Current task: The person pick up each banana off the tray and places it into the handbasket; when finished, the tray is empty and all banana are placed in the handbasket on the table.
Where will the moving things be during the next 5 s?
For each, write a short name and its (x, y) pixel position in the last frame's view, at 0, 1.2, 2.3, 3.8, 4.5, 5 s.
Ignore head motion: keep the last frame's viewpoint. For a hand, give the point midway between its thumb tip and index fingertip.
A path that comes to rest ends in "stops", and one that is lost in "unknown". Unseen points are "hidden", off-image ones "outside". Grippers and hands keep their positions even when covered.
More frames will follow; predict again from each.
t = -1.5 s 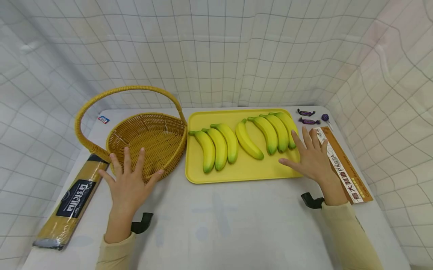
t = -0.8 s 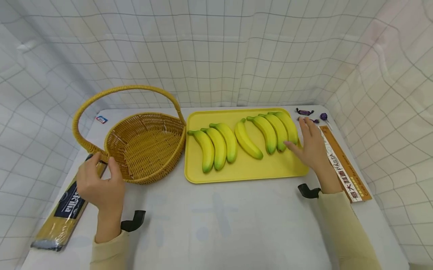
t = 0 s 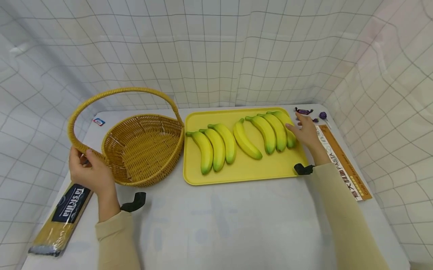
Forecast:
yellow banana with green tips: (287, 124) (286, 123) (246, 124) (147, 131) (149, 133) (155, 135)
right hand: (284, 118) (283, 125) (245, 126) (147, 135) (149, 132) (162, 142)

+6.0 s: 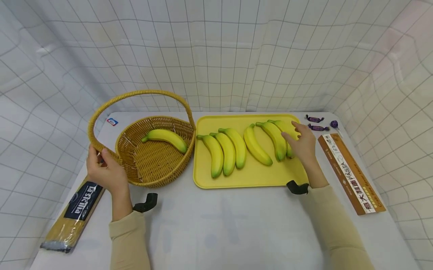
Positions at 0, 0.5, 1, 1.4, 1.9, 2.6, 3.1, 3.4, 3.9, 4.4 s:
yellow banana with green tips: (286, 128) (286, 128) (286, 128) (284, 133) (283, 129) (219, 136) (167, 132) (149, 132) (153, 141) (157, 142)
right hand: (280, 127) (285, 130) (284, 134) (285, 135) (284, 131) (222, 138) (170, 135) (153, 135) (154, 143) (158, 147)

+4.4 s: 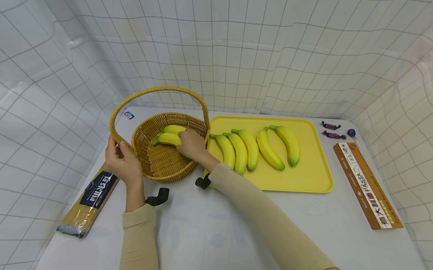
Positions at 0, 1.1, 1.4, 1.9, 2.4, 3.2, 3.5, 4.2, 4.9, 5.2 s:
yellow banana with green tips: (290, 142) (290, 142) (290, 142) (290, 142) (290, 142) (290, 142) (290, 141) (279, 134) (197, 131) (169, 134)
right hand: (172, 143) (198, 145) (228, 139) (277, 134) (290, 133) (287, 139) (287, 140) (275, 136) (198, 134) (171, 135)

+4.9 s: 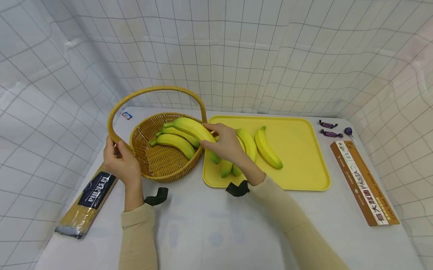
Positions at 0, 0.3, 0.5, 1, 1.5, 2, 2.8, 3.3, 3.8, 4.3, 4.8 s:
yellow banana with green tips: (194, 130) (167, 132) (160, 136) (159, 144) (162, 147) (167, 147) stops
right hand: (196, 133) (169, 134) (162, 138) (161, 146) (163, 151) (161, 145) (214, 143) (256, 138) (265, 140) (262, 144) (260, 147)

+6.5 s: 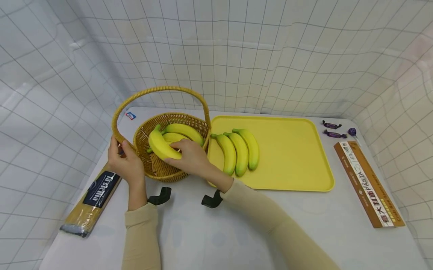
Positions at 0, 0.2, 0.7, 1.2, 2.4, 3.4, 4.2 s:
yellow banana with green tips: (160, 147) (152, 150) (152, 154) (152, 153) (156, 159) stops
right hand: (161, 153) (153, 160) (152, 165) (152, 163) (217, 140) (247, 137) (246, 142)

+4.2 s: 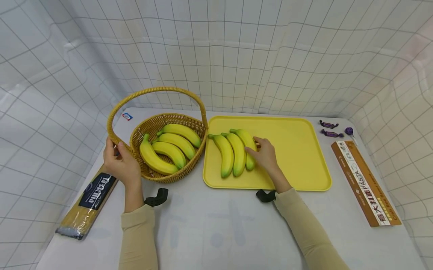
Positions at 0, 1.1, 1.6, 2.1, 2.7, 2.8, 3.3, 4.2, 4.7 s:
yellow banana with green tips: (249, 143) (251, 140) (232, 138) (192, 129) (176, 123) (176, 123) (179, 122) (184, 125) (184, 125)
right hand: (243, 143) (247, 140) (229, 140) (191, 130) (176, 125) (177, 125) (179, 125) (192, 132) (230, 134)

